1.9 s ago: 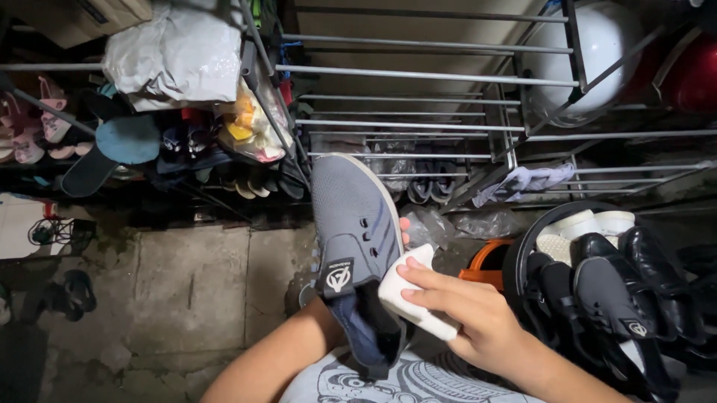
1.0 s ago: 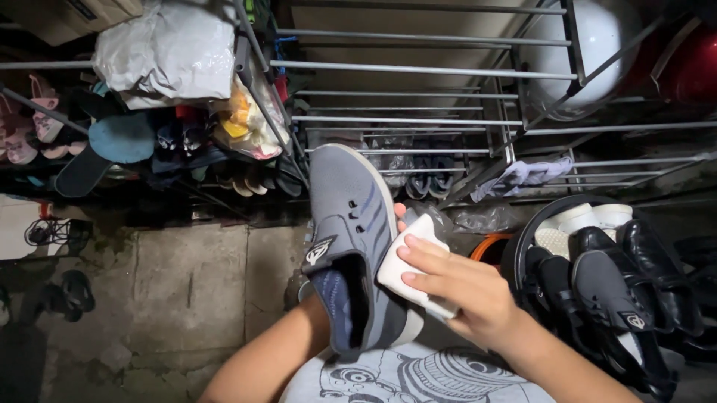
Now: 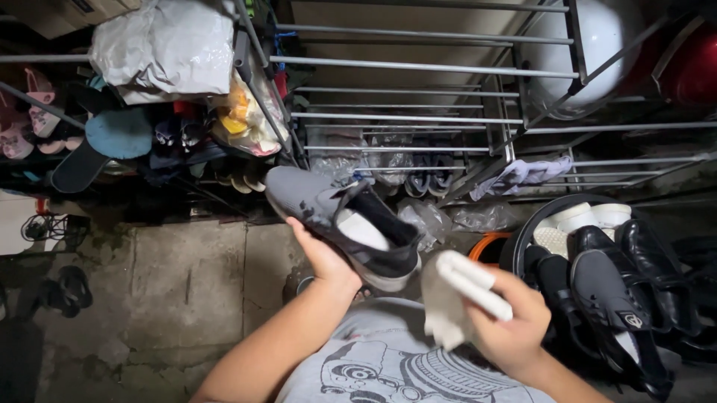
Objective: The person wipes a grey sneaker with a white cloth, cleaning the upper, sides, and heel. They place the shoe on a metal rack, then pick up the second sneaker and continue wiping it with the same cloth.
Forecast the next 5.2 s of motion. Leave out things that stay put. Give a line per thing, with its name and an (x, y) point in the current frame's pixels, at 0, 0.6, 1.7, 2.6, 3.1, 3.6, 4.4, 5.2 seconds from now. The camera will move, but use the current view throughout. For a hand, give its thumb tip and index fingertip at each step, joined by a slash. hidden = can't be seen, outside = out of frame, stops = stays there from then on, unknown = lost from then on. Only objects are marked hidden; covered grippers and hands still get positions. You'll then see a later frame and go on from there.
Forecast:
grey sneaker: (342, 222) (355, 226) (392, 282) (398, 295) (394, 293) (399, 275) (401, 311) (369, 291)
white cloth: (459, 293) (462, 266) (459, 293) (522, 295) (434, 301) (446, 292) (437, 300) (417, 289)
left hand: (291, 219)/(330, 188) (353, 237)/(345, 259) (400, 271)/(381, 273) (414, 347)/(361, 254) (389, 356)/(376, 250) (408, 334)/(379, 241) (380, 366)/(409, 264) (320, 283)/(388, 233)
right hand: (467, 293)/(479, 271) (458, 261)/(466, 249) (457, 270)/(473, 269) (533, 318)/(565, 314) (436, 346)/(436, 339) (436, 345)/(422, 331) (466, 351)/(442, 334) (440, 329)/(413, 307)

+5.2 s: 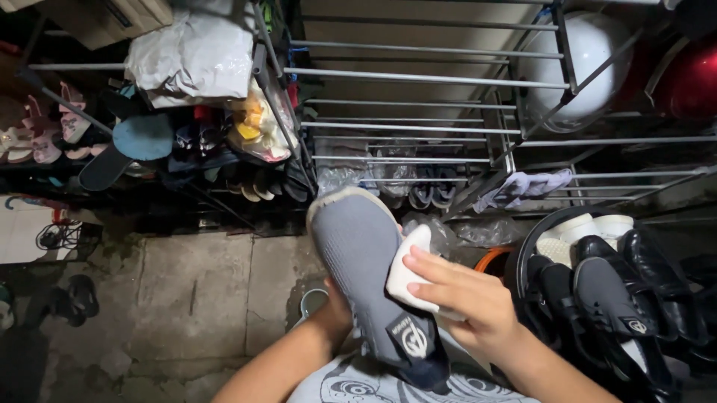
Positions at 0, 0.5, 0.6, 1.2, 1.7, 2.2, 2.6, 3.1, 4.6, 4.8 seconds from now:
grey sneaker: (370, 280) (354, 259) (357, 257) (378, 258) (437, 211) (496, 154) (509, 129) (503, 97) (514, 97) (514, 97)
white cloth: (414, 271) (441, 318) (438, 328) (428, 337) (470, 287) (515, 231) (515, 201) (501, 162) (532, 167) (538, 189)
left hand: (323, 269)/(389, 226) (309, 252)/(368, 219) (314, 244)/(373, 227) (346, 233)/(383, 234) (417, 250)/(392, 218) (495, 218)/(499, 185) (502, 187)/(515, 163) (488, 148)/(498, 134) (513, 159)/(508, 127) (517, 182)/(514, 146)
right hand: (436, 308)/(411, 288) (457, 317)/(425, 293) (417, 351)/(402, 288) (404, 335)/(417, 321) (451, 278)/(457, 271) (504, 221)/(529, 223) (510, 189)/(519, 191) (497, 153)/(508, 156) (520, 159)/(541, 136) (523, 182)/(551, 149)

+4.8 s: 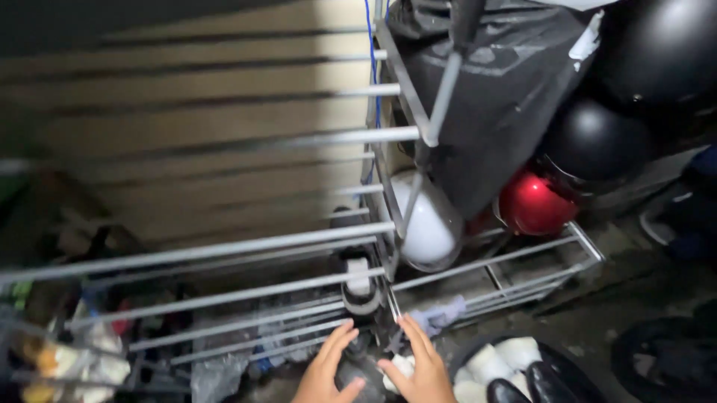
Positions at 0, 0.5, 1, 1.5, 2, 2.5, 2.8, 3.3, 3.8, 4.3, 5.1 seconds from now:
white cloth: (398, 371) outside outside outside outside outside outside outside outside outside outside
left hand: (365, 379)/(357, 331) outside/(377, 366) outside outside outside outside outside outside outside outside outside
right hand: (382, 364)/(401, 320) outside/(435, 369) outside outside outside outside outside outside outside outside outside

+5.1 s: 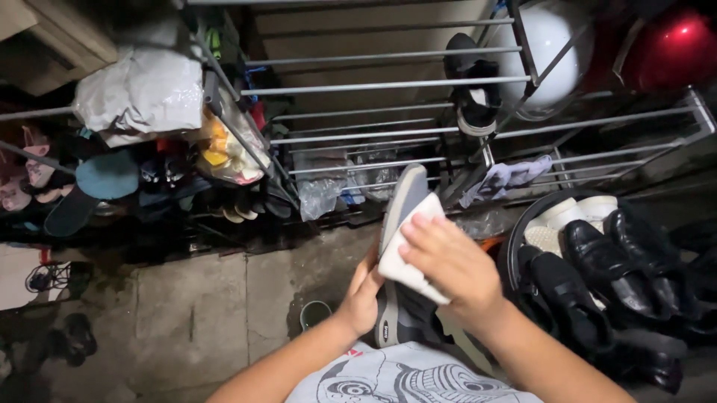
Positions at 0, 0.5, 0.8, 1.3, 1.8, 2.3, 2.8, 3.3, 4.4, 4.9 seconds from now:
grey sneaker: (403, 252) (433, 218) (453, 207) (470, 201) (427, 208) (399, 218) (411, 209) (417, 200) (411, 191) (406, 194)
white cloth: (412, 252) (482, 258) (534, 223) (503, 195) (469, 237) (467, 250) (443, 223) (487, 237) (506, 219) (447, 216)
left hand: (382, 265)/(392, 232) (408, 220)/(424, 212) (436, 206)/(437, 189) (461, 200)/(455, 177) (403, 211)/(425, 207) (374, 222)/(402, 214) (395, 223)/(408, 221) (388, 205)/(410, 196) (367, 186)/(406, 167) (378, 193)/(410, 189)
right hand: (405, 277)/(403, 251) (477, 282)/(456, 275) (555, 248)/(519, 237) (506, 219)/(491, 203) (472, 263)/(451, 254) (476, 281)/(450, 266) (449, 251)/(429, 232) (499, 256)/(471, 254) (523, 245)/(490, 236) (453, 237)/(429, 235)

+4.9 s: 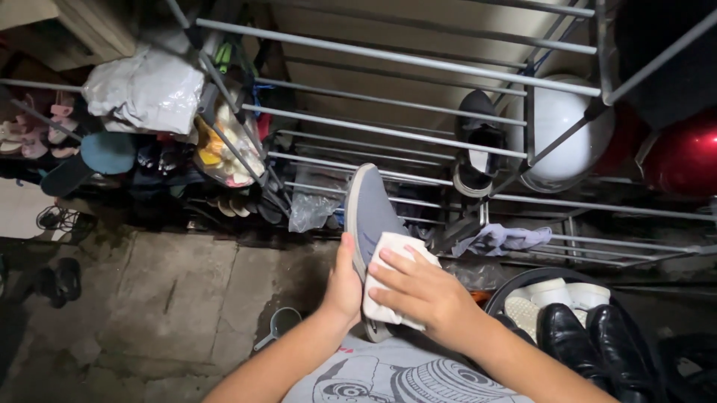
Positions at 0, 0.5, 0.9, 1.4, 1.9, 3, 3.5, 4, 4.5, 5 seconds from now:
grey sneaker: (375, 241) (378, 241) (397, 260) (397, 256) (396, 257) (391, 244) (375, 237) (381, 234) (385, 244) (403, 246)
white cloth: (397, 280) (432, 322) (418, 253) (431, 295) (409, 268) (402, 277) (425, 304) (403, 271) (406, 289) (433, 294)
left hand: (345, 235)/(382, 237) (336, 232)/(376, 226) (375, 264)/(388, 236) (373, 264)/(386, 238) (364, 269)/(370, 241) (364, 248)/(391, 257) (335, 223)/(384, 216) (347, 225)/(396, 223) (352, 225)/(400, 231) (388, 258)/(395, 245)
right hand: (396, 303)/(374, 294) (438, 351)/(412, 340) (415, 280)/(404, 254) (428, 332)/(409, 303) (410, 296)/(398, 263) (398, 310)/(382, 283) (432, 332)/(403, 318) (397, 305)/(379, 281) (403, 310)/(382, 300) (436, 320)/(412, 305)

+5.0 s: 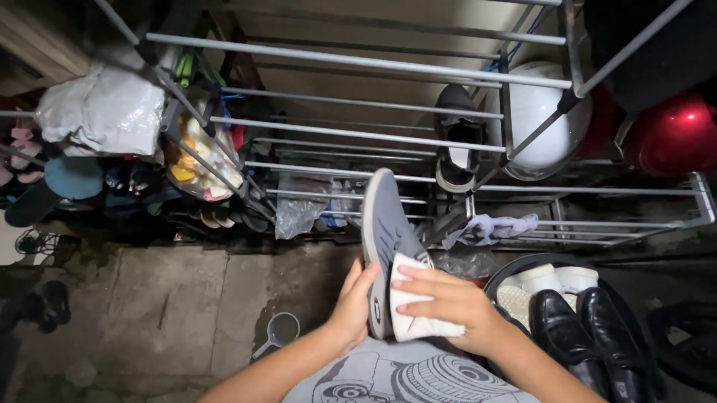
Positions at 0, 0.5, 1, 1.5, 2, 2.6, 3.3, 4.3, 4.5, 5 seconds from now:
grey sneaker: (390, 249) (393, 242) (384, 249) (383, 243) (381, 253) (391, 267) (409, 275) (388, 276) (388, 283) (404, 281)
white cloth: (420, 300) (400, 304) (430, 315) (403, 319) (449, 320) (440, 346) (536, 318) (473, 301) (451, 305) (458, 272)
left hand: (375, 263)/(381, 248) (374, 253)/(383, 263) (360, 249)/(381, 249) (361, 251)/(376, 246) (354, 251)/(391, 248) (367, 263)/(404, 260) (373, 265)/(410, 262) (352, 260)/(393, 263) (356, 261)/(400, 271) (394, 336)/(355, 247)
right hand: (424, 328)/(400, 313) (409, 330)/(385, 323) (442, 347)/(416, 334) (410, 348)/(386, 341) (455, 350)/(430, 341) (445, 374)/(425, 368) (521, 321)/(507, 296) (440, 306)/(451, 295) (413, 321)/(416, 295) (423, 269)/(445, 278)

